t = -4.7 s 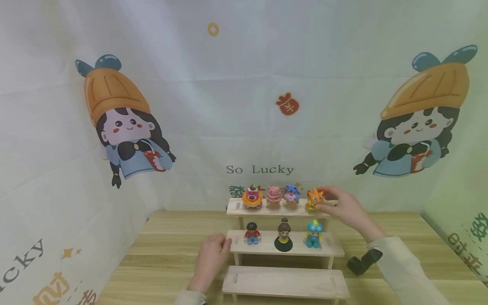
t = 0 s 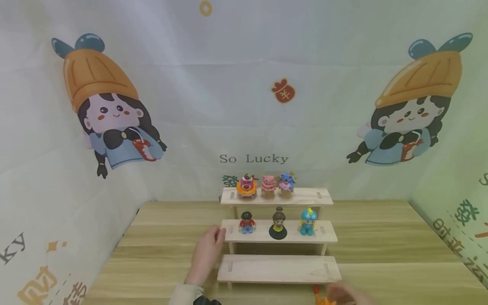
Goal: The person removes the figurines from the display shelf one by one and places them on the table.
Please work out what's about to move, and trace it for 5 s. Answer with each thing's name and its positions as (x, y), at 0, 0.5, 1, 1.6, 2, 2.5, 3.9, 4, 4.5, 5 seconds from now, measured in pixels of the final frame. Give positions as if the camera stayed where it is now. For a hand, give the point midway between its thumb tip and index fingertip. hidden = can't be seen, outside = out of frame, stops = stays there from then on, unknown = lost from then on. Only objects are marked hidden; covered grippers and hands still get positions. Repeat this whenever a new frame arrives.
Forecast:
blue Stitch ice cream figurine: (287, 185) (287, 185) (287, 185) (287, 185) (287, 184) (288, 184) (294, 219) (295, 224) (295, 258) (296, 282)
right hand: (318, 286) (318, 238) (306, 196) (282, 178) (277, 179) (278, 178) (284, 212) (283, 216) (284, 249) (281, 271)

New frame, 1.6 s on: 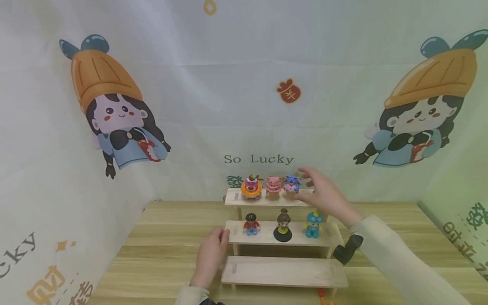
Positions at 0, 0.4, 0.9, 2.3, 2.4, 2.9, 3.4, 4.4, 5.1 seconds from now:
blue Stitch ice cream figurine: (291, 186) (292, 185) (293, 185) (299, 222) (300, 227) (300, 262) (301, 286) (300, 303) (300, 304)
right hand: (287, 179) (282, 180) (282, 179) (289, 214) (288, 219) (289, 252) (286, 274) (285, 295) (283, 291)

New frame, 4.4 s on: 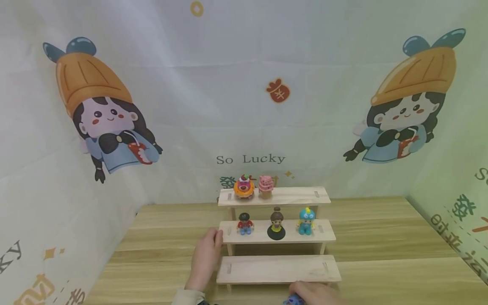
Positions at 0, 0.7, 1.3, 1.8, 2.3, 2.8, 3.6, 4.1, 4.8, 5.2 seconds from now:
pink pig ice cream figurine: (266, 186) (266, 186) (266, 186) (266, 186) (266, 186) (266, 186) (266, 185) (267, 185) (276, 187) (277, 196)
right hand: (280, 293) (278, 290) (278, 267) (274, 232) (273, 195) (264, 180) (253, 181) (253, 182) (263, 182) (263, 191)

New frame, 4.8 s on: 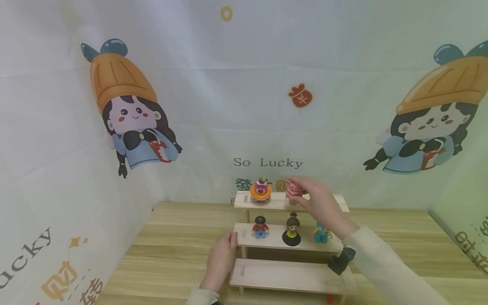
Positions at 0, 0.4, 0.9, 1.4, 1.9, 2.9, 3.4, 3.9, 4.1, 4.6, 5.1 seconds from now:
pink pig ice cream figurine: (294, 192) (295, 201) (292, 227) (288, 254) (282, 282) (277, 303) stops
right hand: (280, 186) (281, 195) (278, 220) (274, 246) (267, 272) (264, 296) (262, 298) (260, 296) (260, 291) (263, 259) (264, 236)

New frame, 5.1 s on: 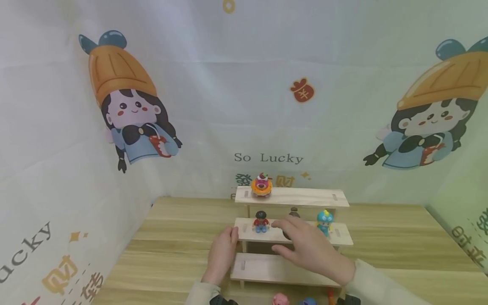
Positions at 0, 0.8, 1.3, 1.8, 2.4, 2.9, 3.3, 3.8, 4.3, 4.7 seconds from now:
pink bear figurine with orange ring: (262, 186) (262, 186) (261, 186) (261, 186) (262, 186) (262, 191) (263, 206) (263, 239) (257, 277) (250, 296)
right hand: (265, 230) (259, 195) (255, 183) (251, 182) (251, 183) (251, 188) (253, 201) (252, 234) (246, 269) (239, 287)

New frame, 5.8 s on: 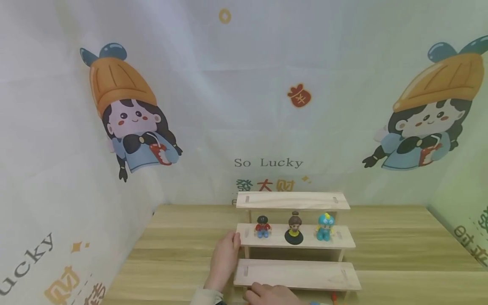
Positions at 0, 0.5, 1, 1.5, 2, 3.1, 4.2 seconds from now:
right hand: (240, 297) (242, 296) (243, 297) (243, 297) (244, 296) (245, 297) (276, 271)

